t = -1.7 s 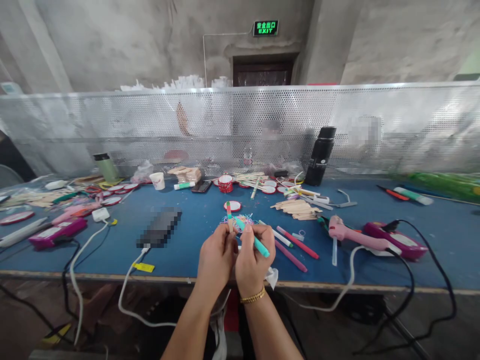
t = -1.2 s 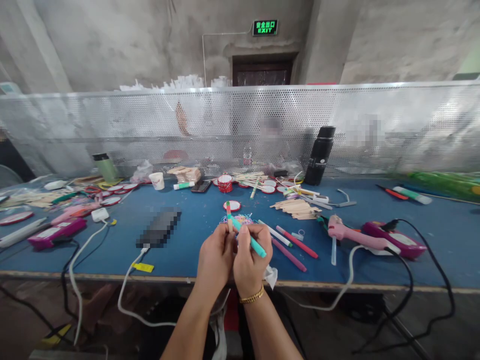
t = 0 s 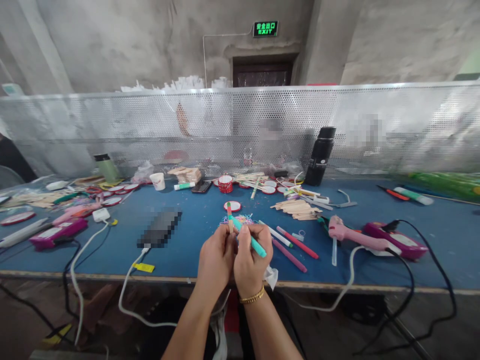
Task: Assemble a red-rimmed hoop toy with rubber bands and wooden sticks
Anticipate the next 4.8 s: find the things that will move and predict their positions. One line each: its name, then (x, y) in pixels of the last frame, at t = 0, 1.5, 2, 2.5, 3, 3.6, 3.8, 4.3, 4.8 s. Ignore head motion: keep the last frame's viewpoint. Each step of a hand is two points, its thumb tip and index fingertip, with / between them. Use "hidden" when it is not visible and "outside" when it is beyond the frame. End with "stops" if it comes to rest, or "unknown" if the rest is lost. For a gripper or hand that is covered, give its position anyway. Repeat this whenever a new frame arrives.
teal marker pen: (248, 237) (252, 237) (253, 239) (250, 239) (256, 234) (245, 228) (245, 230) (247, 227) (251, 230)
right hand: (247, 227)/(242, 235) (250, 227)/(245, 234) (252, 228)/(247, 237) (248, 228)/(244, 236) (254, 225)/(249, 226) (234, 224)/(237, 215) (234, 225)/(237, 216) (236, 226)/(239, 217) (251, 224)/(243, 216)

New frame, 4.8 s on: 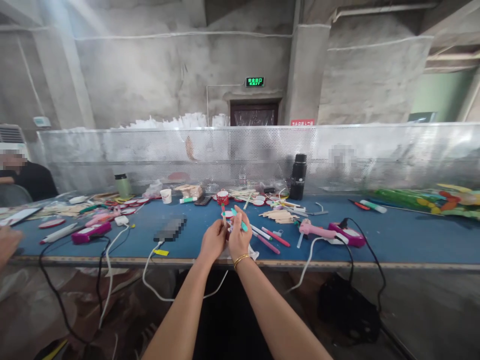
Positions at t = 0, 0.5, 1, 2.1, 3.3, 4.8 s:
right hand: (239, 215)/(235, 212) (237, 218)/(237, 222) stops

